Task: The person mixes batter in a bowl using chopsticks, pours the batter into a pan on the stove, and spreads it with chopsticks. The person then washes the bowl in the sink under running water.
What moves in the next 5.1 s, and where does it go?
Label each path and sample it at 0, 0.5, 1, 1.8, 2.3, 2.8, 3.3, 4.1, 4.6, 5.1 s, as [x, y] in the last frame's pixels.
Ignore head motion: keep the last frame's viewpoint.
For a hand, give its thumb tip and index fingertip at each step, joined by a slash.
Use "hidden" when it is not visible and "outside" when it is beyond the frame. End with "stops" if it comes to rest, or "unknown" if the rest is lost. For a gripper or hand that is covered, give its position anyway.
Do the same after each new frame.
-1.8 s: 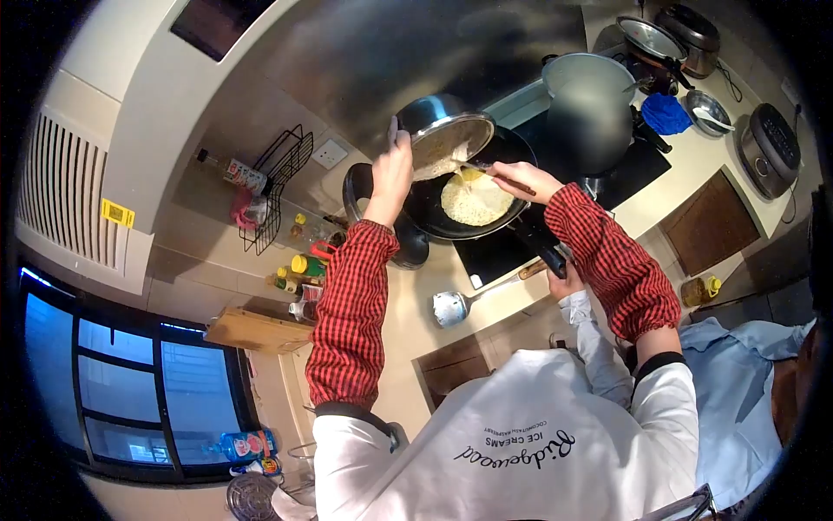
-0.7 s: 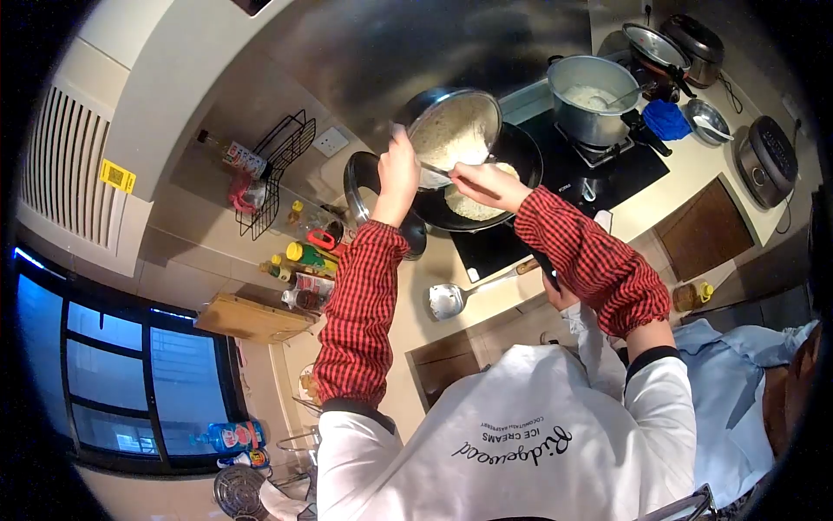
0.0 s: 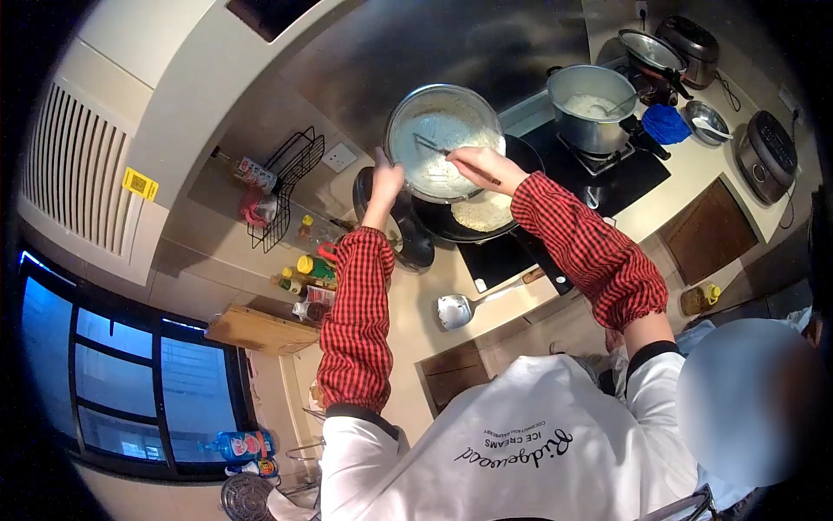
stainless steel mixing bowl: [445, 143] [444, 159] [432, 148] [429, 140] [425, 143] [461, 151] [455, 140] [456, 148] [449, 153] [446, 146]
pair of dark wooden chopsticks: [456, 159] [478, 108] [499, 160] [469, 166] [459, 215] [457, 216] [482, 171] [457, 144] [471, 130] [513, 130]
left hand: [397, 160]/[377, 148] [404, 182]/[397, 169] [397, 177]/[384, 169] [399, 181]/[388, 177] [384, 176]/[369, 165] [418, 175]/[416, 160] [407, 171]/[406, 154] [408, 167]/[391, 151] [396, 165]/[386, 139] [396, 152]/[390, 124]
right hand: [460, 161]/[455, 158] [473, 110]/[474, 108] [504, 162]/[500, 157] [488, 180]/[481, 171] [461, 226]/[459, 216] [452, 221]/[450, 213] [490, 183]/[477, 174] [441, 149]/[462, 157] [470, 137]/[471, 131] [523, 140]/[517, 134]

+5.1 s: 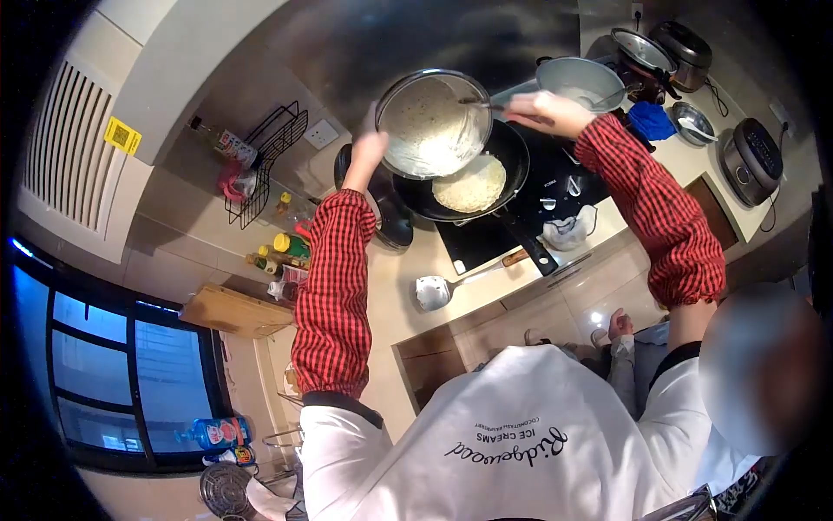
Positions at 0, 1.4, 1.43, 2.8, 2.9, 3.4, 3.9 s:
stainless steel mixing bowl: [433, 124] [426, 121] [426, 125] [452, 124] [450, 122] [449, 118] [442, 117]
pair of dark wooden chopsticks: [505, 109] [454, 204] [453, 196] [470, 140] [465, 134] [455, 137] [469, 153]
left hand: [382, 127]/[378, 99] [390, 157]/[381, 153] [390, 159]/[379, 151] [394, 131]/[394, 102] [394, 130]/[394, 100] [391, 128]/[391, 97] [390, 138]/[389, 125]
right hand: [514, 119]/[509, 113] [453, 208]/[451, 199] [452, 208]/[450, 198] [494, 161]/[480, 154] [494, 158]/[480, 150] [484, 158]/[472, 151] [487, 165]/[474, 155]

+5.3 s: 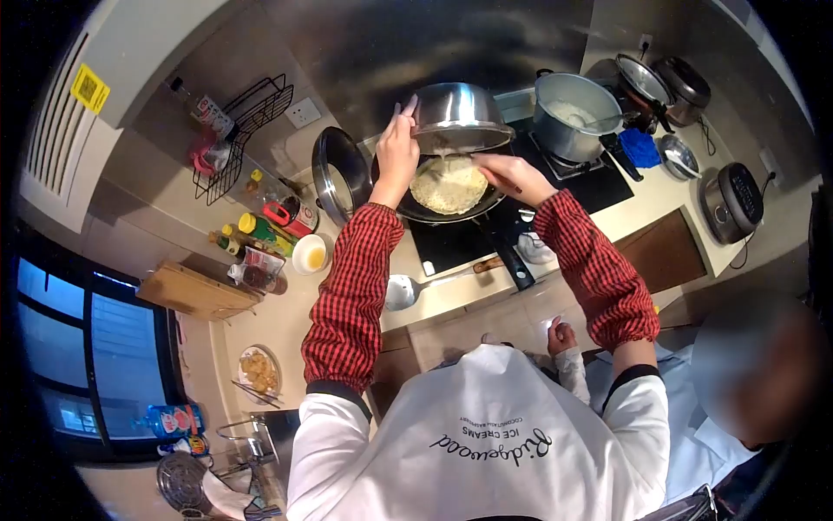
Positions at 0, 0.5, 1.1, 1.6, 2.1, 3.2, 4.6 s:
stainless steel mixing bowl: [459, 120] [455, 119] [449, 112] [444, 107] [423, 123] [321, 421] [298, 439]
pair of dark wooden chopsticks: [479, 167] [475, 167] [478, 169] [457, 163] [483, 185] [287, 435] [308, 466]
left hand: [405, 136]/[409, 123] [401, 138]/[403, 120] [397, 134]/[400, 111] [393, 137]/[391, 130] [376, 135]/[364, 120] [343, 451]/[339, 448] [324, 458]/[324, 456]
right hand: [485, 170]/[480, 162] [486, 177]/[478, 162] [484, 174]/[480, 167] [465, 170]/[459, 160] [482, 190]/[480, 187] [266, 417]/[288, 425] [326, 480]/[316, 475]

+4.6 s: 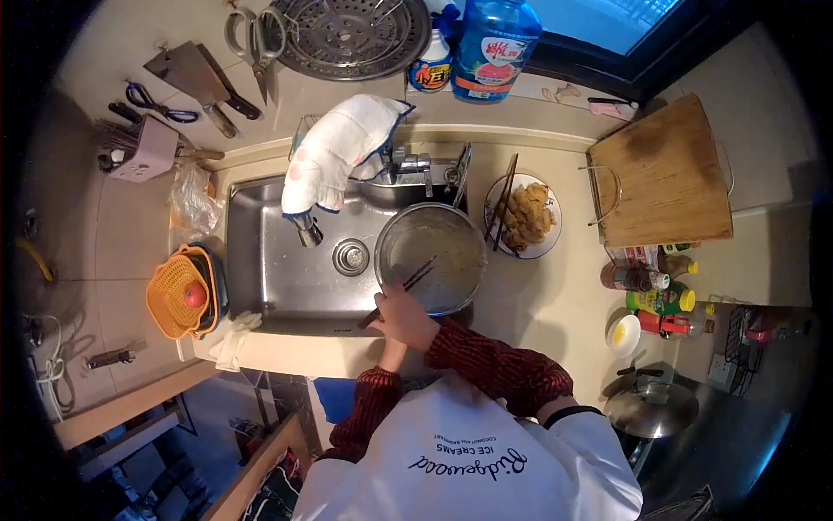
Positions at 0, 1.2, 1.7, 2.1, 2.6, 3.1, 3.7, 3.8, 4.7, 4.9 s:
stainless steel mixing bowl: [431, 259] [425, 248] [425, 247] [425, 249] [352, 293] [322, 303] [358, 293] [365, 293] [395, 300] [393, 311]
pair of dark wooden chopsticks: [398, 293] [383, 286] [382, 284] [381, 285] [318, 334] [295, 348] [319, 331] [324, 329] [339, 325] [342, 337]
single brown wooden chopstick: hidden hidden hidden hidden hidden hidden [468, 248] [488, 221] [501, 204] [501, 204]
left hand: [403, 302]/[403, 295] [385, 279]/[385, 264] [386, 279]/[385, 264] [386, 280]/[386, 265] [325, 328]/[318, 310] [299, 342]/[290, 326] [323, 325]/[319, 307] [326, 324]/[324, 306] [355, 334]/[355, 323] [356, 342]/[353, 325]
right hand: [378, 324]/[383, 302] [452, 194]/[448, 190] [457, 194]/[453, 191] [458, 196]/[455, 191] [467, 250]/[469, 251] [427, 236]/[430, 229] [466, 268]/[468, 260] [482, 252]/[485, 243] [332, 334]/[331, 296] [327, 353]/[323, 332]

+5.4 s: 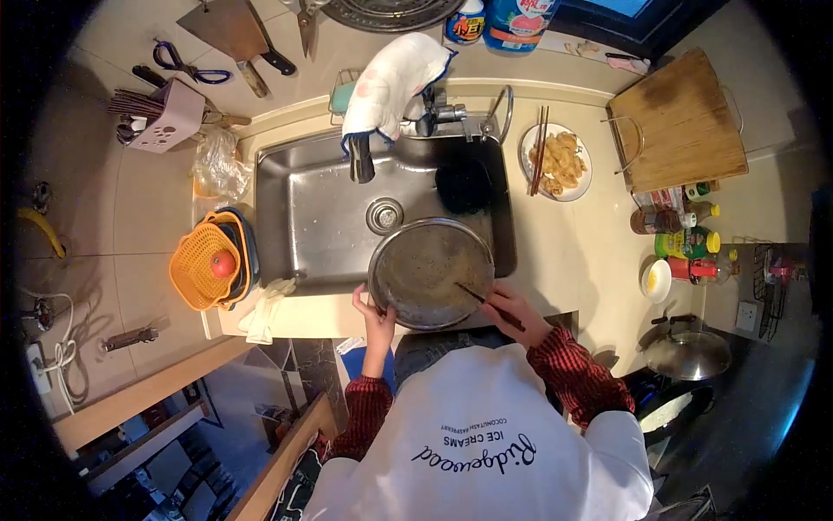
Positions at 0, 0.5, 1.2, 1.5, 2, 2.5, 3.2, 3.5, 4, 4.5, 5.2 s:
stainless steel mixing bowl: [432, 274] [445, 264] [427, 259] [383, 261] [392, 260] [395, 255] [389, 251] [394, 253] [400, 253] [392, 252] [392, 246]
pair of dark wooden chopsticks: [489, 306] [498, 306] [430, 311] [418, 309] [450, 278] [489, 248] [455, 256] [464, 244] [473, 228] [458, 251] [476, 235]
left hand: [391, 306]/[365, 279] [412, 313]/[411, 292] [406, 310]/[404, 290] [375, 312]/[342, 284] [377, 308]/[339, 269] [372, 300]/[335, 260] [377, 304]/[333, 266] [382, 303]/[337, 267] [381, 302]/[339, 268] [376, 298]/[333, 271] [377, 295]/[337, 264]
right hand: [487, 309]/[489, 306] [492, 302]/[494, 300] [435, 314]/[432, 308] [429, 317]/[428, 314] [457, 280]/[456, 278] [498, 244]/[498, 245] [464, 248]/[462, 255] [466, 243]/[463, 247] [480, 221]/[477, 226] [470, 239]/[468, 242] [473, 231]/[467, 235]

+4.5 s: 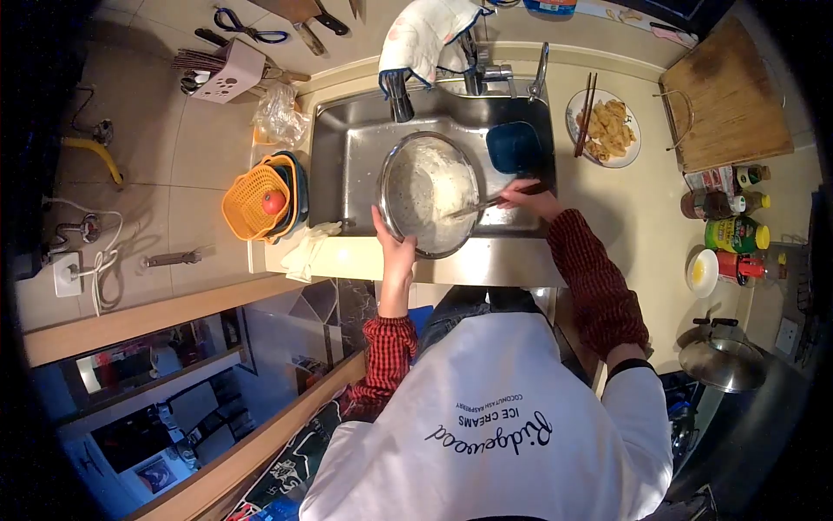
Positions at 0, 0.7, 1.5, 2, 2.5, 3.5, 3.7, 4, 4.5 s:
stainless steel mixing bowl: [429, 194] [430, 188] [462, 184] [471, 195] [465, 192] [467, 187] [463, 183] [459, 168] [451, 165]
pair of dark wooden chopsticks: [495, 201] [514, 187] [522, 175] [488, 223] [501, 231] [540, 198] [539, 211] [550, 209] [501, 241]
left hand: [409, 237]/[370, 207] [410, 235]/[375, 200] [445, 233]/[453, 224] [449, 244]/[435, 217] [444, 242]/[419, 212] [445, 240]/[406, 198] [441, 237]/[403, 196] [439, 229]/[399, 193] [436, 225]/[394, 192]
right hand: [507, 189]/[505, 193] [511, 182]/[506, 187] [524, 169]/[517, 167] [497, 231]/[492, 225] [512, 230]/[506, 223] [544, 206]/[541, 202] [550, 209]/[546, 210] [550, 210]/[545, 214] [508, 250]/[506, 244]

